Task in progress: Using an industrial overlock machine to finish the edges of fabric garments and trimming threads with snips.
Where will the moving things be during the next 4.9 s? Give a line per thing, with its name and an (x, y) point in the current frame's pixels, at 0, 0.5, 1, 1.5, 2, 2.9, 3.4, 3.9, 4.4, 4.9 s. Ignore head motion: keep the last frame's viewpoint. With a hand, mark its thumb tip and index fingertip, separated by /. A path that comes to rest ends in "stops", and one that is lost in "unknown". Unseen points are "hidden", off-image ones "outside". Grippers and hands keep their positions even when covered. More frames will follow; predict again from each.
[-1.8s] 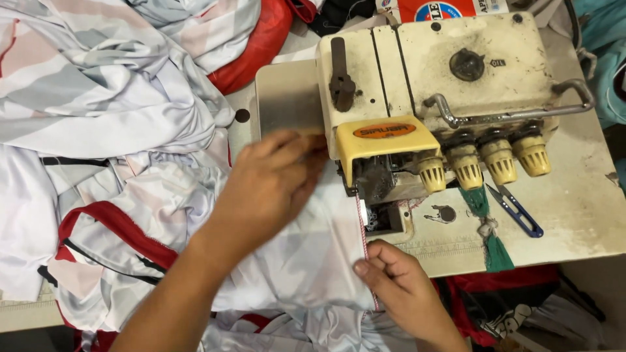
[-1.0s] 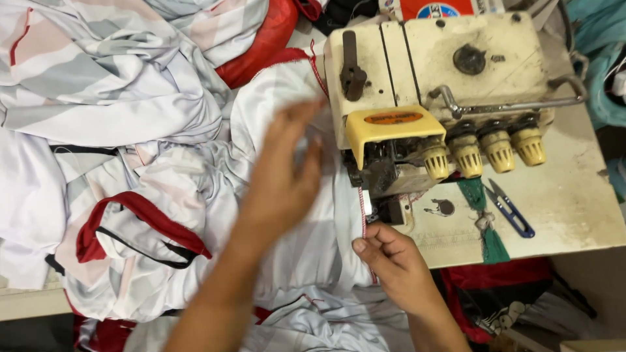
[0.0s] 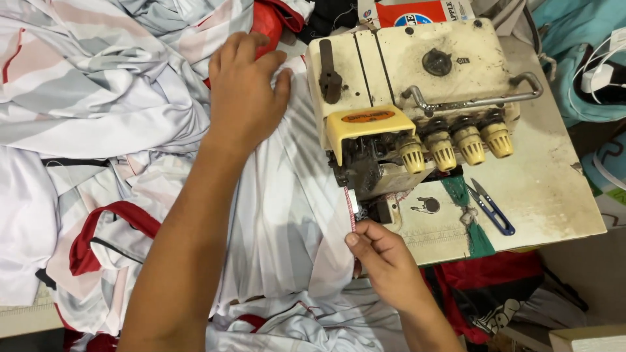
white jersey with red trim: (274, 200) (276, 233) (262, 192) (249, 187) (229, 180) (154, 238) (174, 247) (162, 282) (186, 273) (184, 266)
blue-handled thread snips: (492, 208) (492, 208) (492, 208) (492, 208) (492, 213) (490, 219) (330, 169) (386, 211) (373, 236) (341, 297)
left hand: (287, 73)/(286, 59) (290, 152)/(313, 118) (259, 89)/(290, 58) (230, 59)/(252, 40) (180, 39)/(195, 26) outside (86, 327)/(116, 293) (117, 241)/(88, 215) (288, 302)/(297, 294) (278, 279)/(294, 273)
right hand: (349, 237)/(347, 245) (355, 261)/(353, 274) (350, 228)/(347, 242) (344, 192)/(362, 217) (477, 222)/(488, 210) (497, 253)/(497, 223) (322, 193)/(326, 168) (367, 231)/(374, 214) (365, 262)/(368, 237) (323, 321)/(325, 298)

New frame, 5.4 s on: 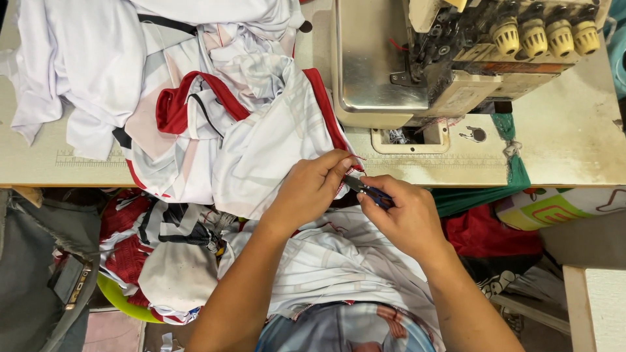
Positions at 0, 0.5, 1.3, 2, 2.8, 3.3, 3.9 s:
white jersey with red trim: (259, 132) (259, 133) (260, 131) (261, 134) (256, 131) (250, 141) (264, 154)
blue-handled thread snips: (370, 192) (366, 191) (429, 196) (379, 193) (429, 184) (537, 118) (545, 122)
left hand: (346, 160)/(356, 163) (347, 162)/(357, 165) (358, 185)/(362, 173) (350, 166)/(356, 172) (350, 170)/(352, 174) (362, 205)/(356, 175) (340, 303)/(348, 272)
right hand: (362, 198)/(365, 183) (360, 199)/(360, 184) (419, 202)/(421, 184) (369, 199)/(370, 184) (425, 187)/(432, 169) (528, 119)/(543, 106) (542, 125)/(540, 118)

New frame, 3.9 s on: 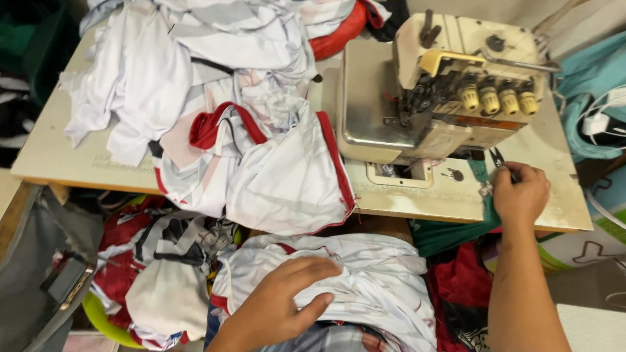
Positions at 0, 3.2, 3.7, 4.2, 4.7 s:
white jersey with red trim: (279, 166) (302, 293) (247, 146) (236, 149) (241, 147)
left hand: (331, 296)/(340, 271) (260, 328)/(251, 317) (144, 64)/(138, 37) (287, 93)/(289, 77) (286, 91)/(283, 86)
right hand: (506, 172)/(505, 167) (369, 334)/(365, 327) (349, 198)/(339, 197) (349, 190)/(351, 168) (352, 181)/(350, 170)

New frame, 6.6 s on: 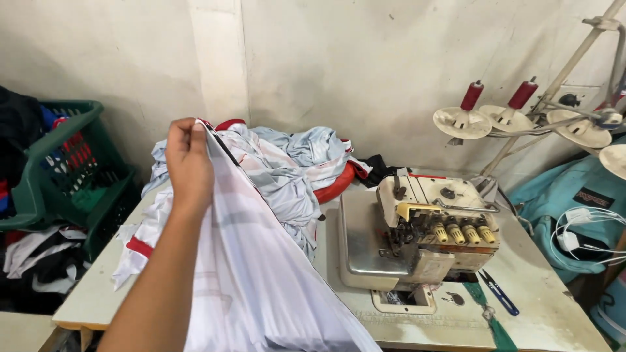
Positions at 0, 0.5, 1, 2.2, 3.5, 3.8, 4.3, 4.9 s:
white jersey with red trim: (259, 284) (230, 269) (294, 292) (376, 298) (357, 292) (355, 291) (352, 265) (334, 284)
left hand: (199, 128)/(203, 128) (144, 86)/(150, 86) (394, 277)/(393, 274) (408, 256)/(407, 255) (401, 249)/(398, 246) (399, 249)/(397, 245) (376, 209)/(372, 209) (349, 230)/(341, 214)

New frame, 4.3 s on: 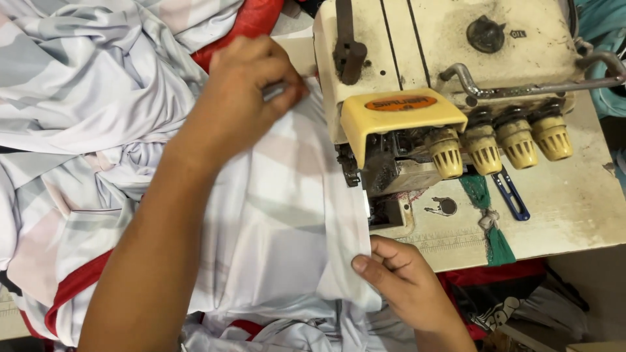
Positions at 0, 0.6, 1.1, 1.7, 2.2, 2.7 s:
white jersey with red trim: (264, 215) (256, 219) (192, 215) (180, 170) (173, 167) (175, 180)
left hand: (304, 93)/(297, 92) (244, 158)/(221, 126) (92, 195)/(83, 169) (329, 193)/(333, 167) (299, 95)/(303, 66) (311, 168)/(311, 118)
right hand: (355, 262)/(343, 258) (362, 242)/(351, 234) (352, 253)/(337, 242) (354, 257)/(342, 254) (355, 254)/(350, 243) (357, 273)/(348, 261)

